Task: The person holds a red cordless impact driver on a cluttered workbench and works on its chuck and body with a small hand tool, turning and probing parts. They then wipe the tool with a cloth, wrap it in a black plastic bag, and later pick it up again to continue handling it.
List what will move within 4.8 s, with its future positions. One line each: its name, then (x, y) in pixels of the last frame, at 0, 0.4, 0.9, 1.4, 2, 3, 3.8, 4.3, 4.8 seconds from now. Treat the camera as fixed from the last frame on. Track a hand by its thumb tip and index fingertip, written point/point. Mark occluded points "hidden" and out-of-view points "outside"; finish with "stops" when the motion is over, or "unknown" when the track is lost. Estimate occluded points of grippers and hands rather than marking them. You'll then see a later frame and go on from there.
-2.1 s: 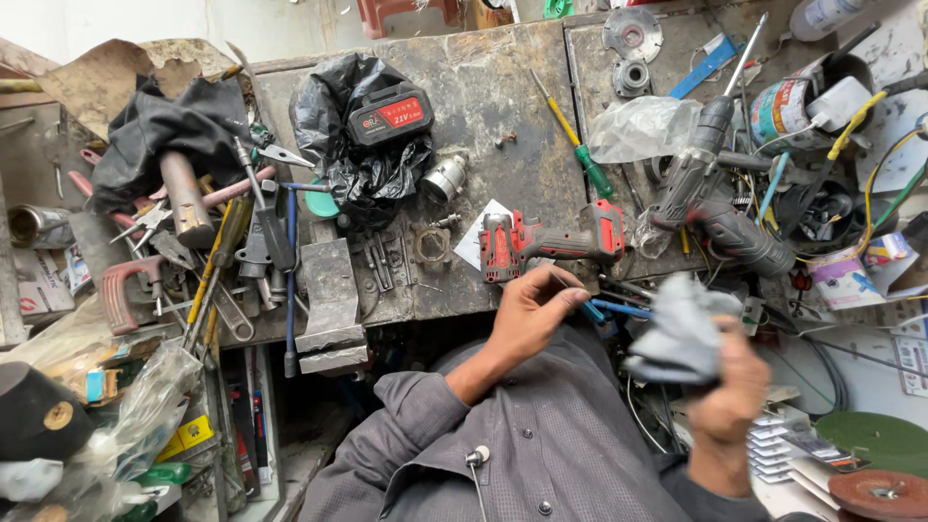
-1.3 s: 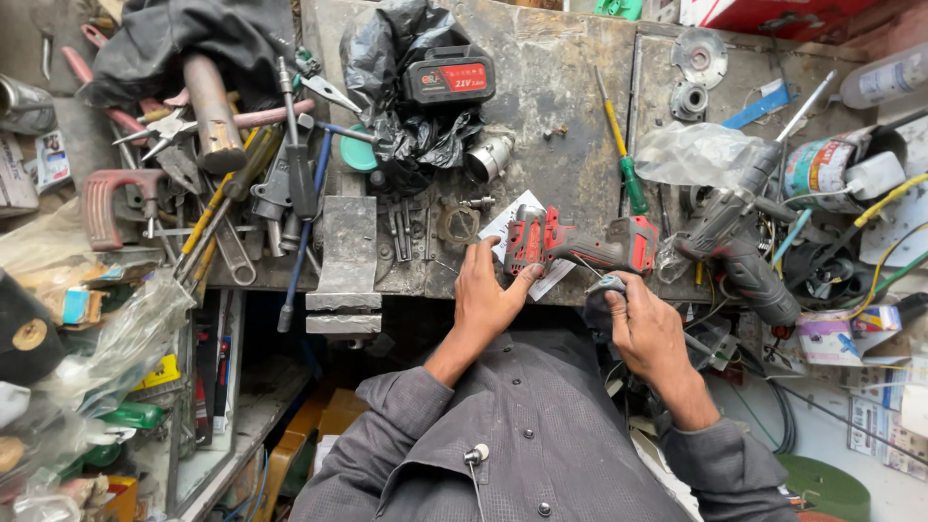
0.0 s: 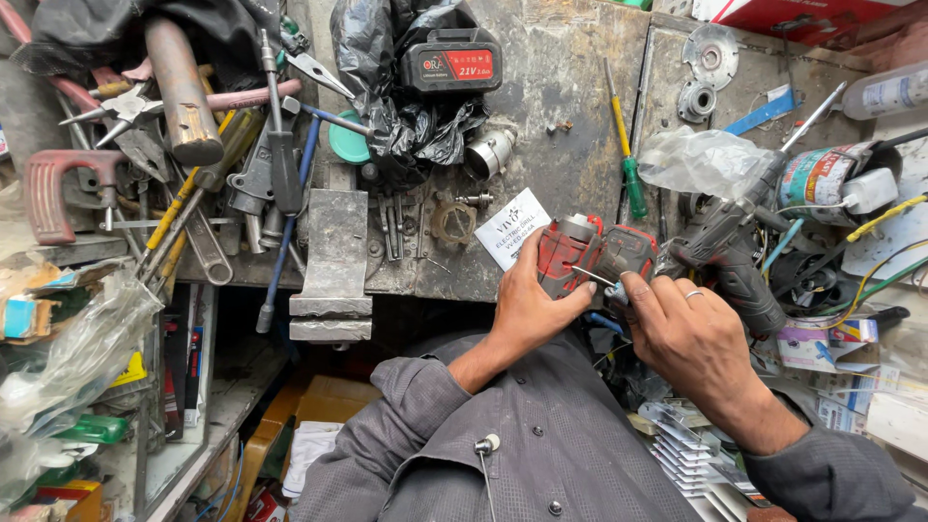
red cordless impact driver: (583, 254) (598, 265) (605, 270) (610, 273) (598, 258) (591, 247) stops
grey cloth: (619, 297) (626, 305) (633, 313) (631, 348) (631, 352) (616, 314) (647, 287) (623, 303) (623, 302)
small blue screwdriver: (603, 281) (614, 289) (621, 295) (624, 303) (612, 287) (602, 301) (615, 297) (611, 293) (608, 293)
left hand: (590, 288)/(550, 225) (608, 299)/(568, 228) (609, 306)/(572, 228) (611, 311)/(577, 231) (603, 301)/(565, 220) (612, 301)/(551, 201) (623, 293)/(559, 199) (618, 289)/(557, 195) (611, 291)/(555, 198)
right hand: (635, 309)/(629, 273) (648, 316)/(642, 282) (641, 321)/(651, 305) (633, 321)/(655, 318) (641, 299)/(627, 321) (629, 328)/(626, 295) (646, 317)/(635, 291) (640, 316)/(634, 286) (644, 319)/(629, 283)

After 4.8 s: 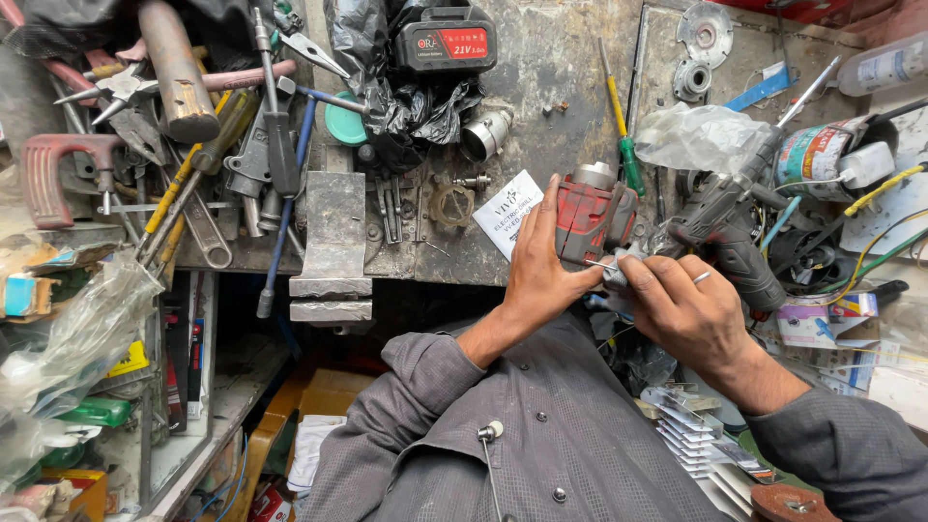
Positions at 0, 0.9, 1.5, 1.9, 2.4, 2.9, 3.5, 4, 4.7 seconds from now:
red cordless impact driver: (592, 216) (588, 221) (581, 216) (584, 222) (574, 220) (575, 225) (573, 223) (543, 221) (583, 207)
grey cloth: (621, 276) (602, 330) (631, 257) (580, 328) (580, 301) (572, 295) (571, 335) (603, 291) (614, 289)
small blue screwdriver: (606, 267) (591, 269) (581, 271) hidden hidden hidden hidden (592, 254) (605, 258)
left hand: (609, 266)/(551, 174) (608, 274)/(546, 187) (593, 257)/(534, 181) (595, 266)/(536, 189) (591, 264)/(527, 196) (590, 268)/(512, 185) (579, 274)/(507, 195) (537, 265)/(479, 195) (529, 232)/(524, 199)
right hand: (642, 292)/(627, 255) (604, 279)/(589, 296) (617, 284)/(605, 262) (587, 273)/(579, 290) (585, 296)/(594, 270) (605, 305)/(590, 275) (569, 284)/(566, 294) (607, 280)/(614, 252) (630, 282)/(638, 261)

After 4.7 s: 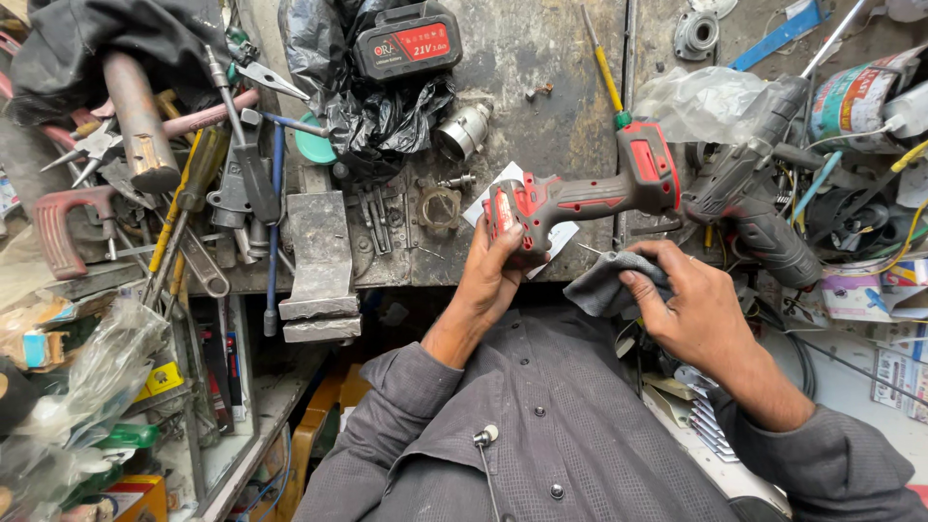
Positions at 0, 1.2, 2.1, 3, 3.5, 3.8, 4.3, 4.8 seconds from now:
red cordless impact driver: (573, 197) (563, 187) (561, 186) (554, 194) (543, 188) stops
grey cloth: (609, 284) (583, 269) (583, 263) (564, 260) (556, 257) (556, 259) (553, 266) (554, 254)
small blue screwdriver: (597, 252) (576, 262) (570, 255) (594, 259) (583, 252) (577, 251) (569, 250) hidden
left hand: (515, 231)/(512, 194) (541, 250)/(507, 197) (556, 262)/(517, 203) (553, 254)/(516, 199) stops
right hand: (625, 276)/(633, 253) (605, 288)/(596, 256) (586, 269)/(598, 252) (573, 247)/(582, 252) (564, 245)/(574, 244) (556, 249)/(570, 241) (551, 249)/(558, 246) (553, 248)/(560, 237)

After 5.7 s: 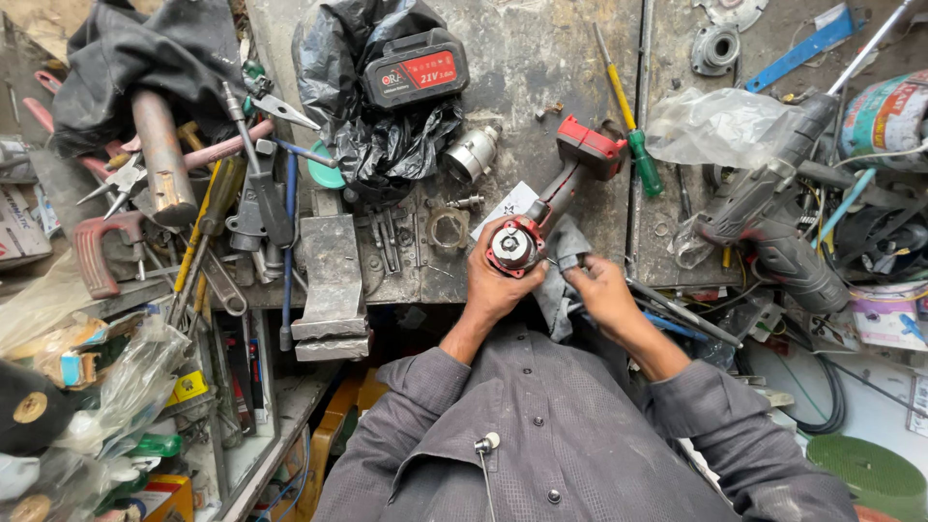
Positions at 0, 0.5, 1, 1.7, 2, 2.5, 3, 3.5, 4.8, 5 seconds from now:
grey cloth: (560, 276) (552, 269) (546, 288) (557, 301) (549, 276) (563, 290) (564, 271) (581, 215) (571, 296) (568, 291)
small blue screwdriver: hidden hidden hidden hidden hidden hidden (589, 262) hidden (563, 260) (584, 266)
left hand: (545, 264)/(520, 219) (538, 264)/(514, 220) (539, 266)/(516, 220) (538, 266)/(519, 225) (542, 263)/(518, 219) (548, 259)/(525, 216) (527, 221)/(528, 179) (507, 187)/(537, 174) (532, 228)/(532, 208) (538, 242)/(532, 206)
right hand: (559, 264)/(551, 261) (552, 277)/(558, 273) (549, 263)/(549, 264) (544, 254)/(537, 262) (553, 272)/(558, 258) (540, 251)/(532, 257) (576, 259)/(580, 245) (605, 258)/(593, 242) (557, 253)/(549, 262) (569, 266)/(577, 252)

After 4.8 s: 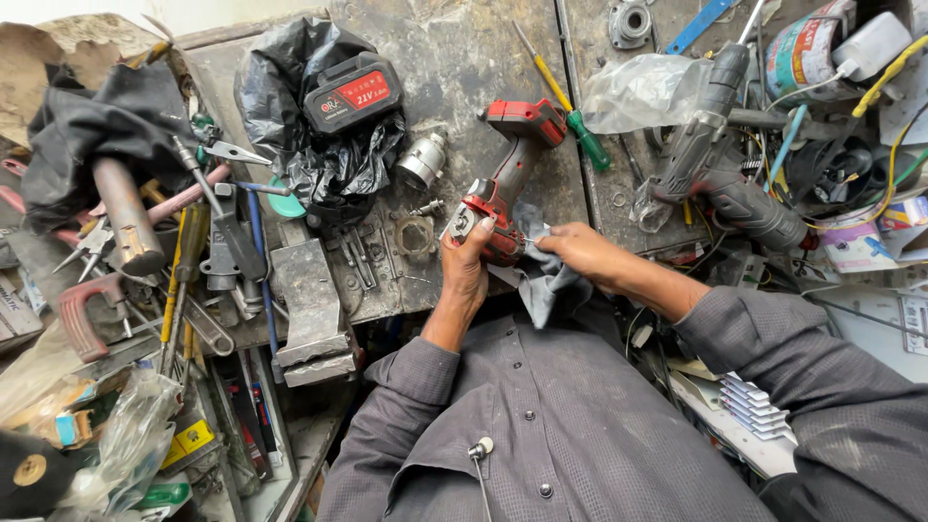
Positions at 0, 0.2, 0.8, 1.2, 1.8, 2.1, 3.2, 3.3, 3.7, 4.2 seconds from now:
grey cloth: (545, 276) (541, 271) (541, 268) (543, 273) (539, 266) (545, 268) (548, 244) (546, 245) (540, 226) (550, 267)
small blue screwdriver: (531, 242) (552, 244) (540, 245) (537, 243) (537, 245) (539, 246) (555, 249) (550, 245) (525, 231) (540, 240)
left hand: (492, 216)/(491, 198) (499, 228)/(490, 196) (517, 246)/(496, 208) (517, 244)/(498, 207) (516, 245)/(496, 206) (521, 249)/(499, 209) (470, 240)/(473, 211) (475, 240)/(474, 210) (500, 247)/(486, 211) (512, 253)/(492, 220)
right hand: (523, 237)/(519, 247) (537, 246)/(542, 232) (536, 242)/(538, 249) (535, 242)/(534, 249) (539, 254)/(552, 251) (535, 243)/(536, 254) (549, 255)/(554, 241) (544, 250)/(547, 236) (548, 254)/(537, 230) (539, 241)/(542, 245)

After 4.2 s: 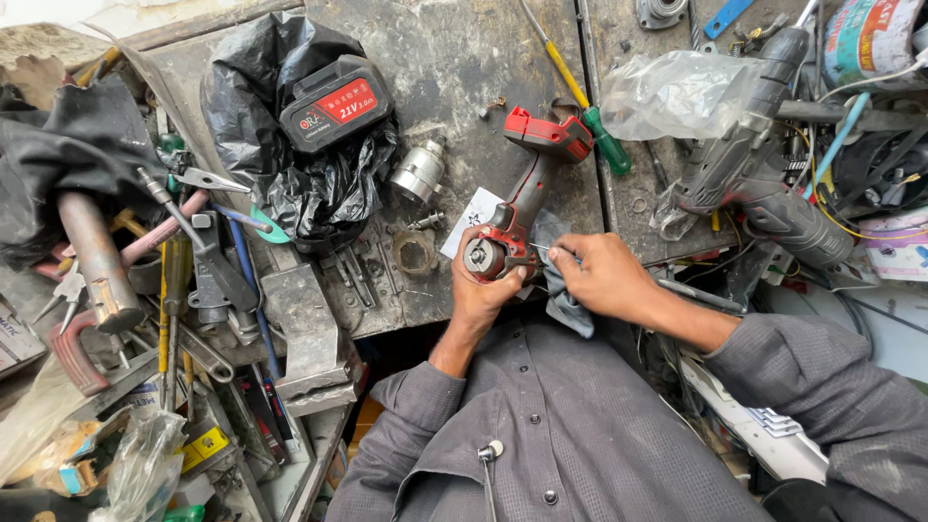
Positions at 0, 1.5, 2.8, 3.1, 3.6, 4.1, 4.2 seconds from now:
red cordless impact driver: (519, 204) (532, 209) (540, 213) (526, 212) (512, 225) stops
grey cloth: (561, 283) (570, 258) stops
small blue screwdriver: (551, 251) (568, 242) (619, 240) (604, 238) (584, 237) (568, 230) (565, 233)
left hand: (520, 269)/(498, 231) (507, 238)/(497, 233) (497, 236)/(493, 230) (492, 233)/(475, 214) (454, 281)/(430, 256) (524, 297)/(461, 252) (534, 296)/(465, 244)
right hand: (550, 253)/(553, 255) (567, 252)/(569, 231) (608, 236)/(619, 222) (597, 234)/(608, 219) (583, 233)/(594, 215) (571, 226)/(580, 218) (569, 228)/(576, 218)

